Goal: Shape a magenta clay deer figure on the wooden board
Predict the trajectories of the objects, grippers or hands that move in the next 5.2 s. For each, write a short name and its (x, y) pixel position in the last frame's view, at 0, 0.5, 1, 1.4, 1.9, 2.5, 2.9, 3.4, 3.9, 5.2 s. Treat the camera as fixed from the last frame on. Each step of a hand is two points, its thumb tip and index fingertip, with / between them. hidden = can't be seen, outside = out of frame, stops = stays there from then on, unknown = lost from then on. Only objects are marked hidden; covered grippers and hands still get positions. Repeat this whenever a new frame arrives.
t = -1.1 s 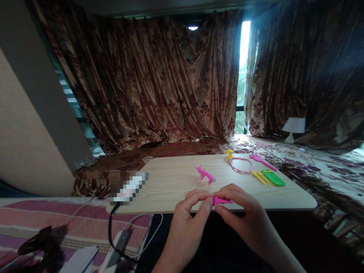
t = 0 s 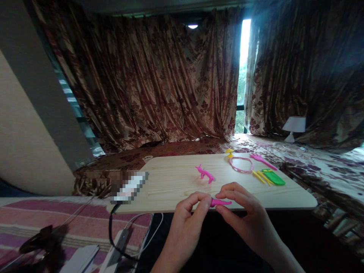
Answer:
left hand: (210, 198)/(218, 200) (208, 198)/(216, 199) (206, 197)/(212, 205) (206, 197)/(214, 199) (206, 198)/(217, 204) (211, 200)/(221, 206) (208, 198)/(218, 209) (210, 199)/(218, 213) (215, 205)/(220, 196) (211, 202)/(210, 199)
right hand: (219, 208)/(215, 201) (220, 208)/(216, 202) (224, 206)/(219, 202) (221, 206)/(215, 202) (221, 206)/(215, 201) (219, 207)/(213, 201) (220, 207)/(213, 203) (218, 207)/(213, 204) (222, 199)/(213, 199) (226, 204)/(221, 197)

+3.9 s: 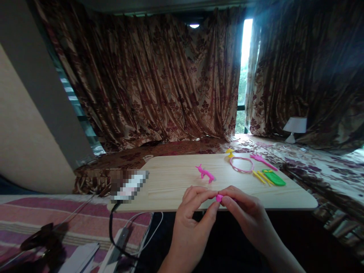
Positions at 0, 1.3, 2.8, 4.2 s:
left hand: (216, 204)/(221, 195) (212, 202)/(211, 199) (209, 198)/(210, 198) (213, 203)/(215, 196)
right hand: (223, 199)/(214, 199) (227, 204)/(222, 197) (232, 203)/(228, 196) (230, 205)/(225, 199)

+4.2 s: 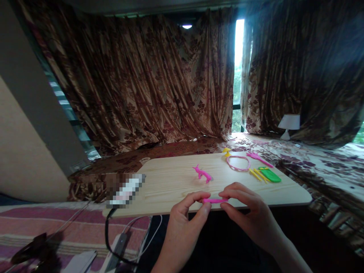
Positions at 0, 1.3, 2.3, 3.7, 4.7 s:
left hand: (208, 204)/(210, 197) (206, 201)/(207, 193) (206, 200)/(210, 197) (209, 201)/(212, 208) (208, 200)/(213, 213)
right hand: (225, 205)/(219, 199) (226, 203)/(223, 199) (225, 206)/(219, 199) (224, 207)/(218, 196) (218, 207)/(212, 204)

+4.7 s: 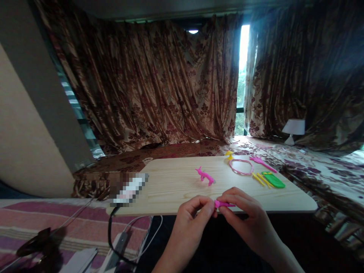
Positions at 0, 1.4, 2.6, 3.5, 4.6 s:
tapered magenta clay tail piece: (222, 204) (225, 195) (223, 203) (223, 204) (221, 206)
left hand: (213, 202)/(217, 214) (211, 215)/(225, 194) (216, 207)/(220, 198) (217, 207)/(220, 198) (211, 202)/(219, 213)
right hand: (223, 209)/(217, 206) (225, 200)/(222, 204) (223, 206)/(218, 204) (225, 209)/(218, 203) (221, 211)/(214, 205)

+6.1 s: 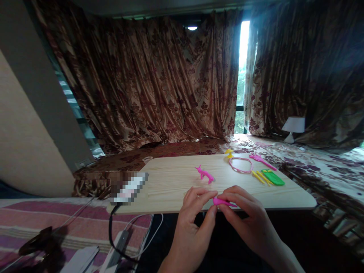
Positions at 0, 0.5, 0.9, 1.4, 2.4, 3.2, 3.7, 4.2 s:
magenta clay deer figure: (205, 174) (205, 174) (205, 174) (205, 174) (211, 175) (209, 172) (210, 166) (213, 164)
tapered magenta clay tail piece: (223, 202) (223, 202) (223, 202) (221, 198) (217, 178) (215, 174) (217, 168) (221, 164)
left hand: (214, 208)/(220, 195) (215, 207)/(221, 199) (213, 205)/(218, 194) (215, 203)/(219, 192) (213, 179)/(214, 177) (214, 175)/(212, 175) (215, 169)/(213, 169) (220, 166)/(216, 167)
right hand: (222, 207)/(218, 204) (223, 206)/(218, 205) (224, 206)/(219, 205) (223, 208)/(215, 196) (219, 178)/(219, 175) (216, 173)/(215, 175) (221, 168)/(216, 169) (223, 166)/(221, 166)

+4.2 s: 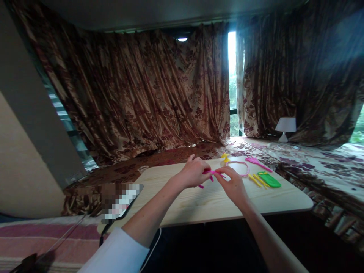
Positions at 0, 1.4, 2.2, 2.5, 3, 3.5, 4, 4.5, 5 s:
magenta clay deer figure: (206, 173) (203, 185) (203, 186) (202, 185) (204, 185) (205, 184) (206, 185) (203, 194) (203, 196)
tapered magenta clay tail piece: (215, 172) (210, 188) (210, 189) (210, 187) (211, 183) (213, 183) (220, 183) stops
left hand: (214, 174)/(210, 175) (205, 187)/(205, 181) (205, 189)/(205, 182) (205, 186)/(203, 184) (206, 186)/(206, 186) (209, 186)/(208, 185) (210, 184)/(211, 184) (213, 183)/(212, 184) (213, 184)/(213, 185)
right hand: (217, 174)/(215, 174) (216, 184)/(215, 181) (216, 185)/(215, 182) (214, 185)/(213, 183) (213, 185)/(209, 183) (216, 184)/(212, 181) (218, 184)/(215, 181) stops

